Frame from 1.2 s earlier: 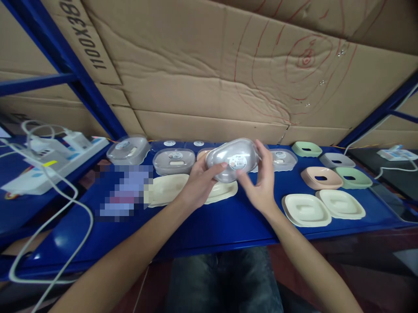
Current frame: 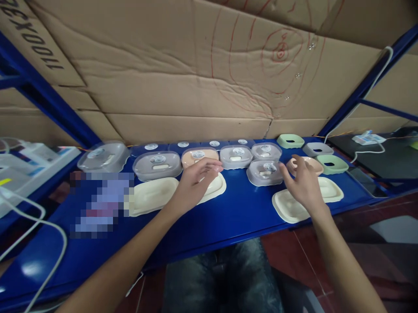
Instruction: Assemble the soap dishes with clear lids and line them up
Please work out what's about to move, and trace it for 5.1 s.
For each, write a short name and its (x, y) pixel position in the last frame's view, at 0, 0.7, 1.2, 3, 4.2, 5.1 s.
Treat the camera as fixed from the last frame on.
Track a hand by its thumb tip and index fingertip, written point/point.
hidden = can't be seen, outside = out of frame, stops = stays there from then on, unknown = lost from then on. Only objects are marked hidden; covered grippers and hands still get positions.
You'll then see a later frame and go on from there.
cream soap dish tray: (289, 207) (289, 207) (276, 206) (224, 172) hidden hidden
pink slotted soap dish shell: (307, 165) (307, 165) (307, 165) hidden (225, 162) (210, 158)
left hand: (220, 166)/(223, 166) (223, 167)/(224, 170) (229, 191)/(229, 180) (221, 170)/(224, 159) (207, 152)/(224, 152) (206, 160)/(202, 148)
right hand: (280, 164)/(289, 155) (276, 178)/(284, 161) (275, 230)/(267, 207) unknown

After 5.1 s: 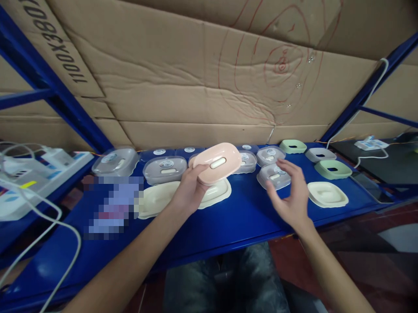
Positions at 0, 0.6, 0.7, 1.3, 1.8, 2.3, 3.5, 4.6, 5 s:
pink slotted soap dish shell: (217, 163) (213, 164) (212, 164) (206, 159) (208, 161) (211, 159) (208, 158) (304, 162) (291, 166)
clear lid with sticker: (246, 148) (246, 148) (246, 148) (242, 148) (247, 140) (218, 155) (212, 156) (303, 159) (291, 163)
left hand: (213, 164)/(209, 153) (206, 158)/(207, 153) (204, 156)/(207, 152) (193, 152)/(199, 148) (195, 152)/(204, 150) (207, 152)/(215, 146) (215, 160)/(210, 146) (230, 175)/(231, 173) (235, 200)/(238, 180)
right hand: (267, 182)/(275, 165) (282, 148)/(283, 148) (273, 147)/(275, 146) (232, 148)/(244, 148) (238, 142)/(252, 141) (205, 166)/(219, 135) (203, 177)/(223, 135) (315, 151)/(317, 154) (301, 159)/(302, 166)

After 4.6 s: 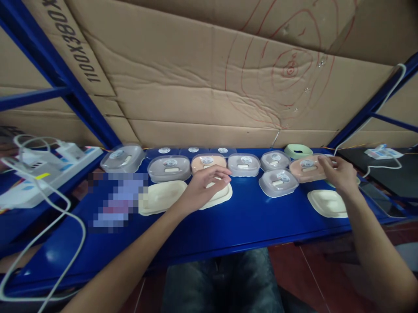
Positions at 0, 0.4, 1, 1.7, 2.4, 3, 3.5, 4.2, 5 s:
pink slotted soap dish shell: (310, 169) (296, 172) (298, 171) (294, 173) stops
clear lid with sticker: (308, 165) (296, 168) (298, 168) stops
green slotted soap dish shell: (341, 177) (341, 177) (341, 177) (341, 177) (341, 177) (339, 175) (346, 184) (331, 199) (329, 198)
left hand: (232, 178)/(233, 176) (236, 204)/(240, 184) (236, 204)/(237, 188) (236, 202)/(237, 189) (234, 202)/(235, 185) (233, 199)/(234, 183) stops
right hand: (321, 157)/(323, 160) (306, 165)/(307, 172) (271, 201)/(269, 175) (288, 182)/(286, 169) (320, 209)/(323, 192) (333, 181)/(334, 179) (343, 196)/(339, 188) (321, 206)/(323, 201) (320, 208)/(319, 202)

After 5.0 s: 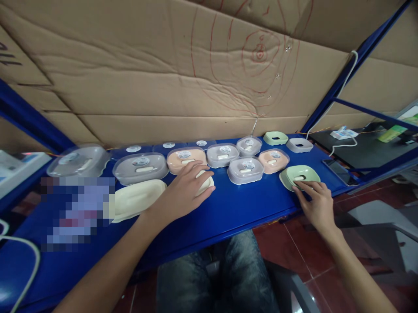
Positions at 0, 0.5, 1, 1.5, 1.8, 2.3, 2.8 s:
green slotted soap dish shell: (300, 177) (299, 175) (298, 174) (299, 177) (299, 177) (255, 160) (198, 157)
left hand: (213, 187)/(215, 177) (213, 187)/(216, 178) (213, 187)/(217, 178) (213, 188)/(217, 178) (213, 188)/(217, 179) (214, 179)/(218, 166) (196, 165)/(194, 154)
right hand: (294, 188)/(293, 183) (297, 183)/(295, 180) (294, 185)/(291, 180) (286, 188)/(308, 162) (286, 186)/(300, 170) (238, 182)/(255, 145) (207, 151)/(209, 139)

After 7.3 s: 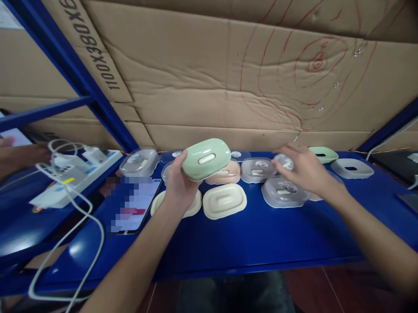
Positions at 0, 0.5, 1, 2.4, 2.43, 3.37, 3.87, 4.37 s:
green slotted soap dish shell: (206, 159) (185, 151) (182, 151) (222, 169) (222, 168) (216, 165) (228, 163) (252, 149)
clear lid with sticker: (236, 156) (235, 155) (234, 154) (229, 166) (230, 166) (223, 165) (230, 163) (251, 147)
left hand: (189, 149)/(196, 149) (164, 144)/(173, 142) (164, 143)/(176, 141) (210, 156)/(218, 150) (209, 156)/(218, 149) (220, 164)/(215, 151) (215, 158)/(217, 154) (201, 154)/(208, 156)
right hand: (273, 161)/(271, 155) (234, 157)/(239, 152) (222, 157)/(234, 151) (217, 178)/(237, 142) (216, 178)/(237, 143) (218, 177)/(237, 142) (246, 149)/(244, 145) (255, 140)/(262, 144)

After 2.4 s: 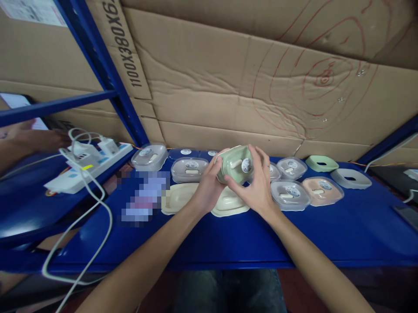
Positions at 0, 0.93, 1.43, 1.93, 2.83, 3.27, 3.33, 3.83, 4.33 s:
green slotted soap dish shell: (236, 165) (231, 162) (242, 161) (258, 152) (256, 157) stops
clear lid with sticker: (242, 164) (236, 162) (243, 161) (257, 150) (256, 155) stops
clear lid with sticker: (213, 153) (213, 153) hidden hidden (211, 155) (213, 154) (214, 154) (225, 155) (225, 155)
left hand: (223, 153)/(230, 149) (234, 161)/(228, 150) (229, 155)/(229, 153) (215, 152)/(219, 155) (193, 151)/(194, 148) (193, 151)/(195, 148) (194, 151)/(195, 148) (197, 150)/(198, 148) (208, 154)/(211, 155)
right hand: (227, 176)/(248, 144) (229, 174)/(248, 143) (259, 150)/(254, 147) (261, 144)/(267, 149) (208, 157)/(210, 152) (207, 164)/(216, 153) (206, 163)/(217, 153) (222, 202)/(221, 192) (236, 227)/(235, 209)

